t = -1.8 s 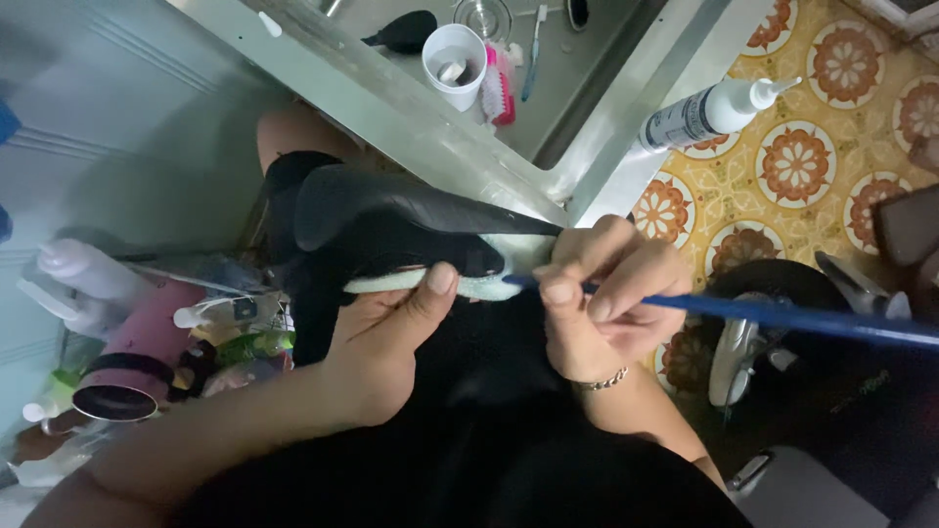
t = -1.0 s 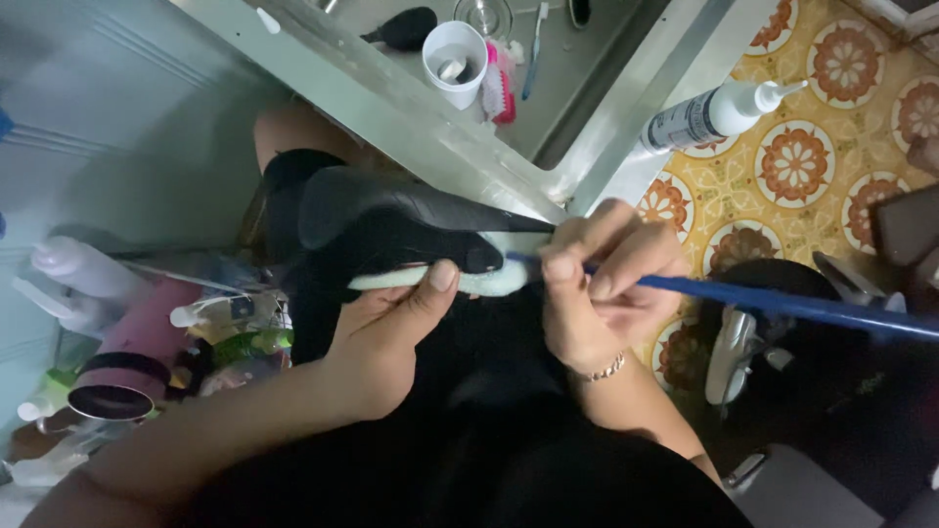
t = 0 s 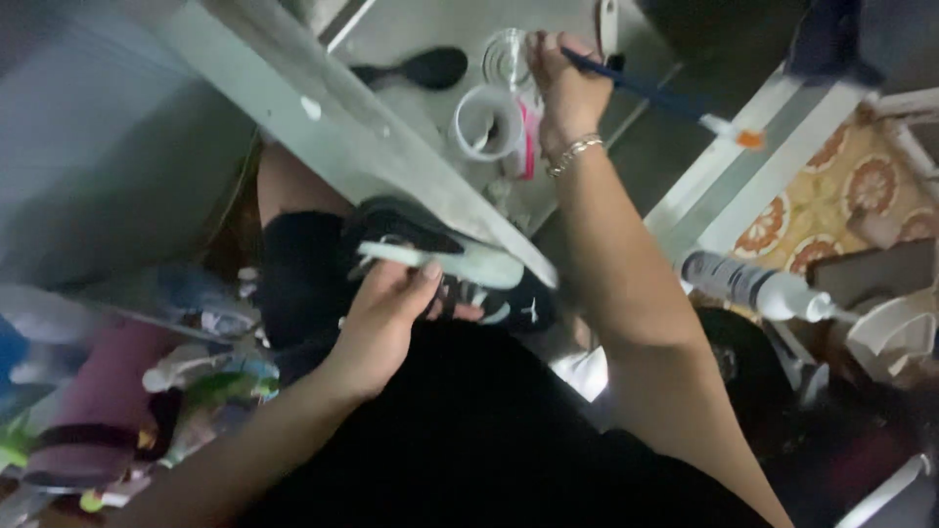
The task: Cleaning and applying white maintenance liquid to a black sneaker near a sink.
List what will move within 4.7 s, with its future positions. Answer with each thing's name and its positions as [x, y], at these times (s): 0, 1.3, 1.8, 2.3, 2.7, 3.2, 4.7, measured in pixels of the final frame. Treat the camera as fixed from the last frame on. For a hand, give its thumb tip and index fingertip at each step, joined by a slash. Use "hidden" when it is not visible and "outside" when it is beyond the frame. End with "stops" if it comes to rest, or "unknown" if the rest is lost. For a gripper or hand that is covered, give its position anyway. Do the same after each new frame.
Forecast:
black sneaker with pale stripe: [448, 264] [457, 332] [514, 430] [515, 430] [521, 434] [519, 428] [526, 423]
blue paintbrush: [660, 97] [751, 249] outside [754, 516] outside outside outside
left hand: [437, 264]/[464, 269] [474, 389]/[495, 361] [539, 502]/[552, 460] [542, 517]/[543, 480] [548, 520]/[545, 491] [543, 512]/[533, 490] [562, 471]/[526, 491]
right hand: [551, 44]/[560, 36] [616, 182]/[637, 188] [638, 474]/[655, 475] [623, 475]/[649, 476] [620, 476]/[651, 481] [609, 475]/[642, 492] [613, 471]/[648, 479]

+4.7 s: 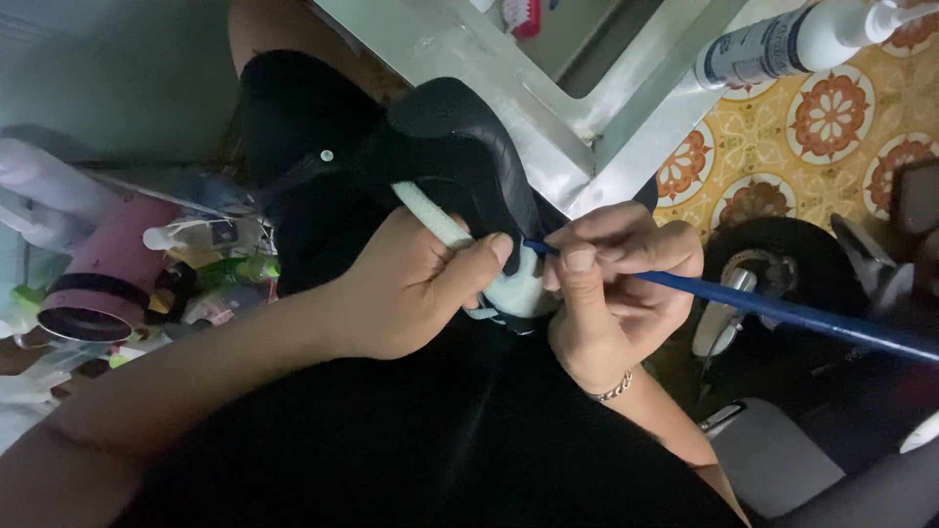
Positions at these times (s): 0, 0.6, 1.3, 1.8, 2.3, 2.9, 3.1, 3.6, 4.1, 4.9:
black sneaker with pale stripe: [467, 202] [465, 204] [467, 205] [462, 207] [462, 207] [466, 207] [465, 206] [465, 205] [466, 207] [457, 168]
blue paintbrush: [756, 304] [758, 299] [757, 305] [754, 311] [754, 308] [764, 298] [765, 295] [764, 300] [757, 306] [804, 333]
left hand: [508, 253]/[473, 293] [503, 249]/[473, 289] [502, 251]/[482, 285] [503, 253]/[480, 291] [500, 252]/[478, 292] [503, 249]/[476, 286] [502, 253]/[481, 289] [501, 245]/[474, 289] [502, 246]/[479, 287] [441, 156]/[493, 180]
right hand: [571, 249]/[618, 259] [565, 248]/[617, 250] [561, 256]/[603, 272] [562, 253]/[603, 273] [560, 251]/[601, 268] [559, 266]/[602, 282] [559, 259]/[601, 281] [561, 264]/[603, 280] [561, 268]/[599, 288] [677, 241]/[699, 260]

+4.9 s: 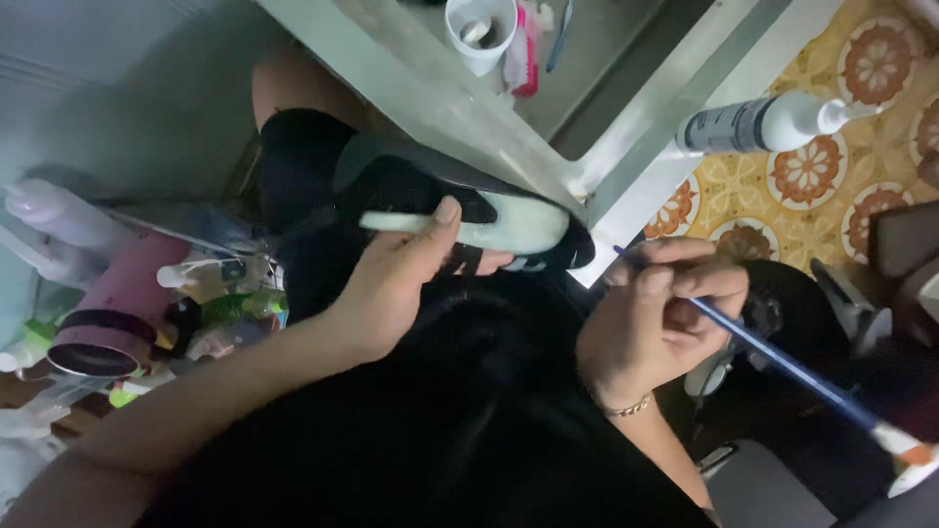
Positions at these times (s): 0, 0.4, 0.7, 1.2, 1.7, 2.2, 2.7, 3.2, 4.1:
black sneaker with pale stripe: [462, 210] [495, 191] [523, 191] [549, 195] [551, 193] [539, 202] [542, 196] [334, 123] [381, 139]
blue paintbrush: [770, 352] [739, 348] [672, 385] [635, 383] [629, 379] [621, 385] [628, 385] [713, 119] [528, 100]
left hand: [449, 200]/[493, 221] [450, 203]/[513, 222] [455, 205]/[538, 199] [479, 216]/[577, 216] [468, 211]/[547, 206] [468, 215]/[554, 201] [462, 218]/[550, 201] [326, 151]/[350, 139] [361, 163]/[380, 149]
right hand: [655, 272]/[677, 290] [634, 265]/[655, 272] [613, 275]/[641, 296] [591, 275]/[619, 299] [583, 273]/[611, 298] [559, 278]/[594, 302] [587, 302]/[618, 323] [573, 160]/[609, 137] [669, 291]/[663, 287]

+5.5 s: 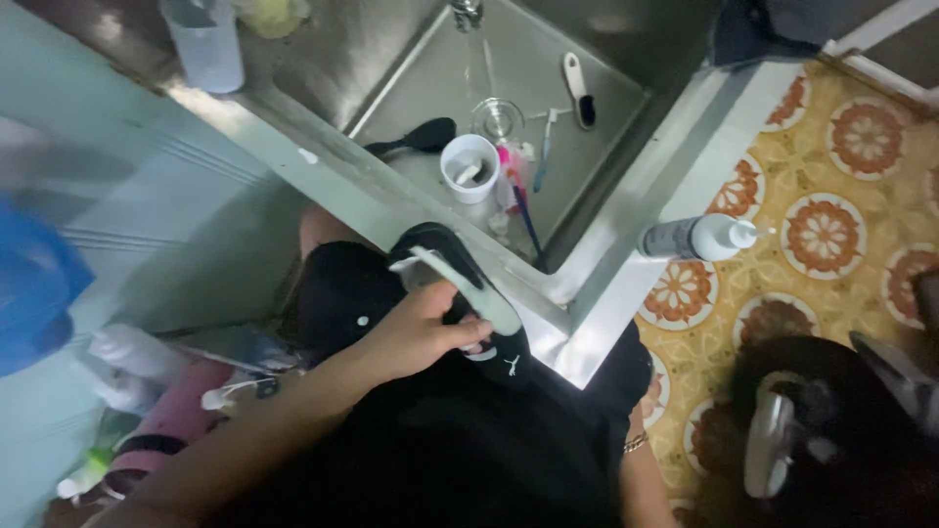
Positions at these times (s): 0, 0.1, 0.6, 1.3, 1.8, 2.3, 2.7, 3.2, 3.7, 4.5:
black sneaker with pale stripe: [462, 296] [446, 279] [399, 236] [373, 234] [403, 251] [449, 306] [447, 316] [449, 311] [450, 305] [442, 307]
crumpled white tissue wad: [499, 223] [499, 223] [499, 223] [508, 216] [518, 207] [503, 315] [469, 313] [471, 334] [542, 308] [477, 306]
left hand: [488, 329]/[483, 315] [473, 320]/[476, 313] [418, 272]/[410, 275] [386, 263]/[386, 272] [405, 240]/[416, 266] [472, 278]/[459, 313] [468, 284]/[472, 317] [463, 291]/[464, 320] [459, 291]/[463, 318] [444, 294]/[463, 308]
right hand: [586, 365]/[605, 338] [583, 376]/[603, 344] [663, 441]/[658, 426] [502, 250]/[498, 246] [516, 225]/[535, 200] [507, 329]/[515, 293] [483, 323]/[482, 312] [488, 337]/[481, 336] [555, 311]/[553, 310] [486, 318]/[486, 307]

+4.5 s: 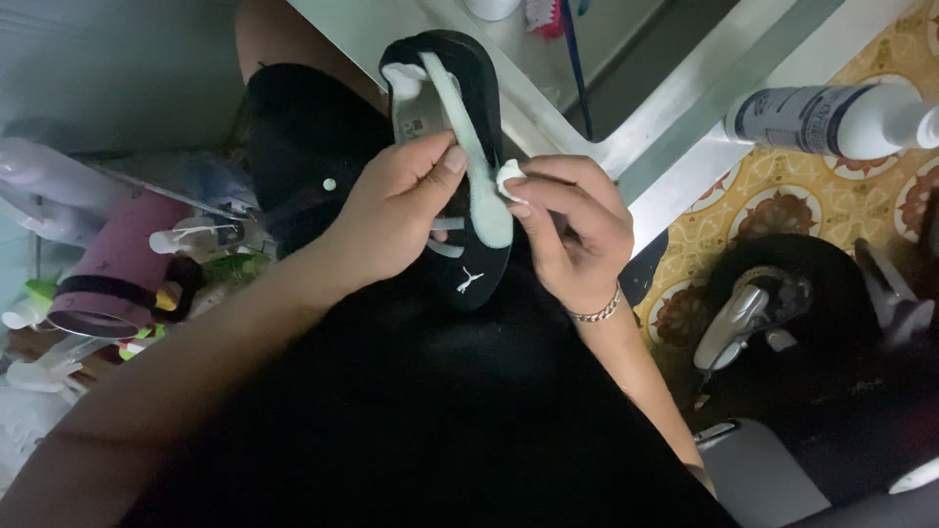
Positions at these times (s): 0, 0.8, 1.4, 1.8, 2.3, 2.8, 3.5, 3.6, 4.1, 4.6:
black sneaker with pale stripe: [455, 170] [466, 170] [467, 179] [468, 175] [467, 171] [469, 168] [475, 177] [478, 176] [470, 174] [460, 166]
crumpled white tissue wad: [511, 179] [495, 189] [477, 220] [506, 240] [626, 191] [537, 190] [489, 208] [487, 211] [542, 222] [487, 177]
left hand: [463, 154]/[482, 177] [482, 154]/[473, 196] [483, 166]/[466, 207] [481, 164]/[471, 201] [473, 155]/[467, 191] [477, 147]/[469, 195] [497, 174]/[473, 199] [497, 205]/[483, 184] [489, 161]/[468, 210] [487, 201]/[476, 199]
right hand: [513, 197]/[518, 182] [512, 204]/[509, 194] [496, 233]/[486, 224] [524, 245]/[523, 241] [641, 202]/[615, 174] [533, 215]/[543, 196] [501, 206]/[502, 202] [502, 213]/[501, 208] [542, 227]/[545, 224] [499, 191]/[503, 175]

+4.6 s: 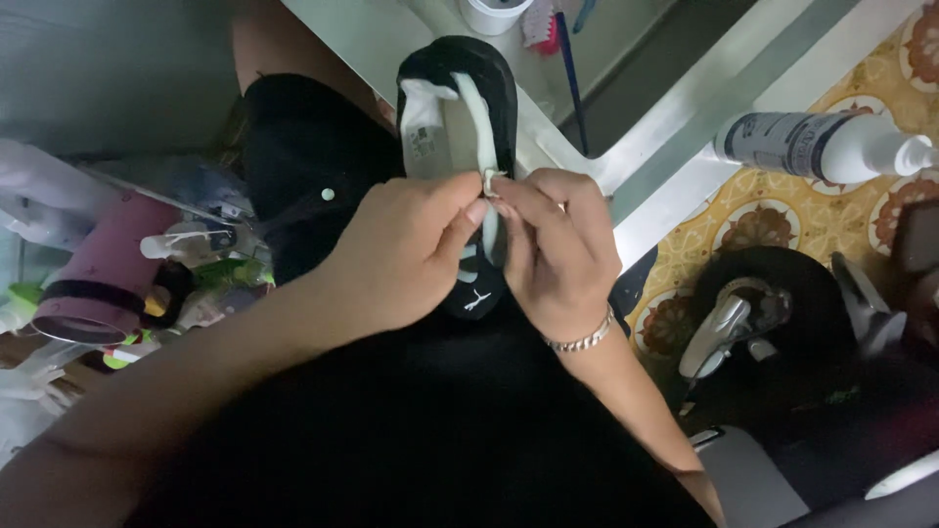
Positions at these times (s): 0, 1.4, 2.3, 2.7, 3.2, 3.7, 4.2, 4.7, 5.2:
black sneaker with pale stripe: [462, 172] [453, 179] [456, 181] [450, 188] [461, 188] [465, 201] [470, 199] [475, 201] [478, 203]
crumpled white tissue wad: [491, 183] [489, 230] [491, 231] [495, 247] [497, 245] [491, 258] [505, 257] [508, 266] [545, 256]
left hand: [489, 206]/[477, 205] [474, 237]/[462, 245] [481, 215]/[471, 250] [473, 217]/[467, 251] [484, 231]/[471, 258] [482, 239]/[475, 270] [488, 235]/[483, 268] [490, 239]/[482, 275] [483, 241]/[470, 284]
right hand: [501, 197]/[505, 181] [501, 239]/[502, 231] [500, 241]/[503, 235] [506, 250]/[512, 250] [503, 255]/[506, 250] [506, 261]/[504, 253] [514, 264]/[508, 260] [518, 273]/[513, 272] [558, 248]/[567, 254]

